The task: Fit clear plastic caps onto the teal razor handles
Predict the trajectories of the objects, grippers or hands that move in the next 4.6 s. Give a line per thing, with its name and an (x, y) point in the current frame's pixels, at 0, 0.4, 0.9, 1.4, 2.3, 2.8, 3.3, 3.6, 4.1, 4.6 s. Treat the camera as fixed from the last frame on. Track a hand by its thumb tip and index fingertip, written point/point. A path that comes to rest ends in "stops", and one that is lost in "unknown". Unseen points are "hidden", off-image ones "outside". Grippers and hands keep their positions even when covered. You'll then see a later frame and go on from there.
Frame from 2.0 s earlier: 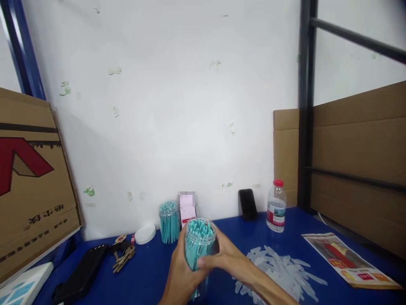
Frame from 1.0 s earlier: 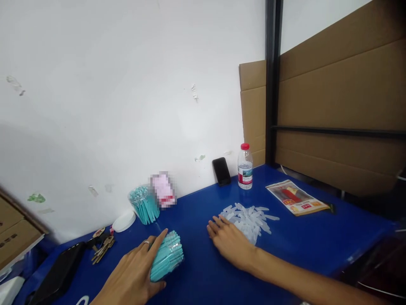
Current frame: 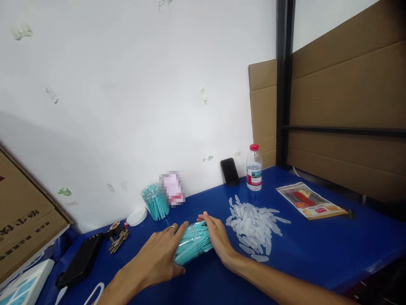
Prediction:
clear plastic jar: (187, 246) (185, 249) (178, 251) (173, 254) (183, 250) (185, 246) (178, 247) (176, 248) (177, 251) (172, 248)
bunch of teal razors: (193, 242) (191, 246) (187, 248) (190, 250) (197, 249) (198, 245) (197, 246) stops
left hand: (179, 274)/(187, 224) (177, 277)/(189, 224) (180, 262)/(185, 235) (179, 260)/(185, 238) (183, 263)/(190, 234) (172, 265)/(194, 223) (165, 267)/(190, 226) (163, 269)/(187, 227) (162, 273)/(186, 229) (159, 269)/(183, 227)
right hand: (203, 209)/(195, 218) (198, 216)/(189, 224) (191, 222)/(188, 220) (198, 213)/(195, 214) (202, 211)/(194, 218) (202, 212)/(196, 218) (204, 212)/(196, 219) (203, 212)/(195, 220) (197, 217)/(196, 218) (200, 214)/(196, 224)

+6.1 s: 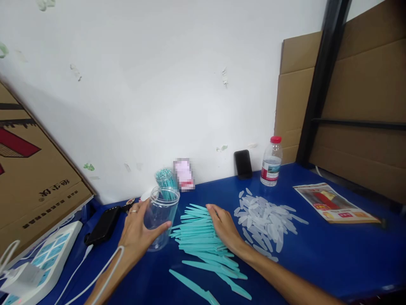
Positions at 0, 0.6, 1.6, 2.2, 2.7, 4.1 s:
clear plastic jar: (160, 219) (213, 176) stops
bunch of teal razors: (200, 239) (206, 242) (205, 238) (196, 234) (193, 235) (196, 229)
left hand: (165, 215)/(155, 197) (215, 171)/(210, 166) (208, 271)/(211, 221) (207, 263)/(202, 224) (207, 266)/(196, 222) (206, 255)/(200, 220)
right hand: (203, 208)/(203, 204) (233, 188)/(227, 188) (237, 242)/(234, 232) (207, 216)/(209, 208) (186, 200)/(187, 194) (228, 192)/(230, 189)

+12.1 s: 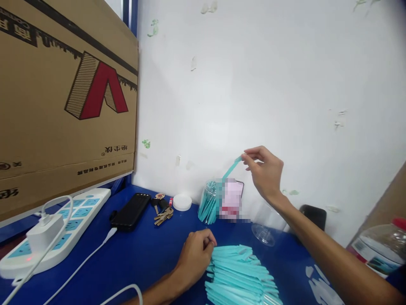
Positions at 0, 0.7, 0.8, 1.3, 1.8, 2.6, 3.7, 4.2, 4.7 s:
bunch of teal razors: (240, 278) (240, 278) (240, 278) (240, 278) (250, 285) (243, 272) (235, 260) stops
left hand: (220, 245)/(216, 238) (220, 247)/(216, 240) (220, 248)/(216, 240) (225, 257)/(228, 240) outside/(261, 271) (244, 299)/(257, 266) (242, 291)/(245, 302) unknown
right hand: (243, 155)/(244, 156) (212, 186)/(212, 191) (221, 183)/(217, 181) (311, 238)/(305, 241) (324, 244)/(315, 245) (318, 269)/(320, 274) (332, 280)/(333, 283) (321, 291)/(318, 298) outside

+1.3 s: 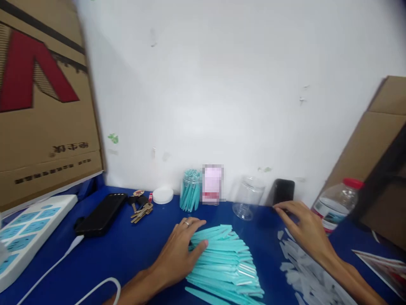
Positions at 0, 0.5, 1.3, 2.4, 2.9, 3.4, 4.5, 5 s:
bunch of teal razors: (222, 263) (228, 262) (222, 252) (216, 242) stops
teal razor handle: hidden hidden hidden (230, 282) (230, 287) (231, 292) (229, 299) outside
clear plastic cap: hidden hidden hidden hidden hidden (262, 281) (260, 284) (258, 300)
left hand: (204, 242)/(208, 225) outside/(236, 248) (223, 275)/(234, 244) (219, 270)/(222, 279) unknown
right hand: (279, 209)/(275, 212) (291, 212)/(284, 214) (287, 234)/(289, 238) (297, 241)/(298, 244) (289, 252)/(287, 258) (255, 282)/(256, 286) (249, 291)/(253, 288) outside

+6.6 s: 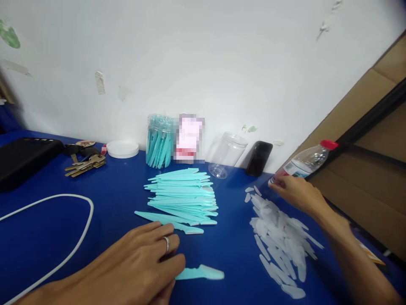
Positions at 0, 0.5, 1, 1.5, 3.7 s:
pile of clear plastic caps: (281, 237) (279, 241) (273, 249) (267, 243) (251, 198)
teal razor handle: (185, 274) (183, 265) (182, 264) (180, 263) (191, 283)
clear plastic cap: (212, 273) (210, 263) (209, 261) (208, 259) (211, 272)
right hand: (268, 181)/(272, 188) (290, 218)/(282, 200) (256, 208)/(249, 192) (241, 179)/(241, 173) (249, 217)/(250, 222)

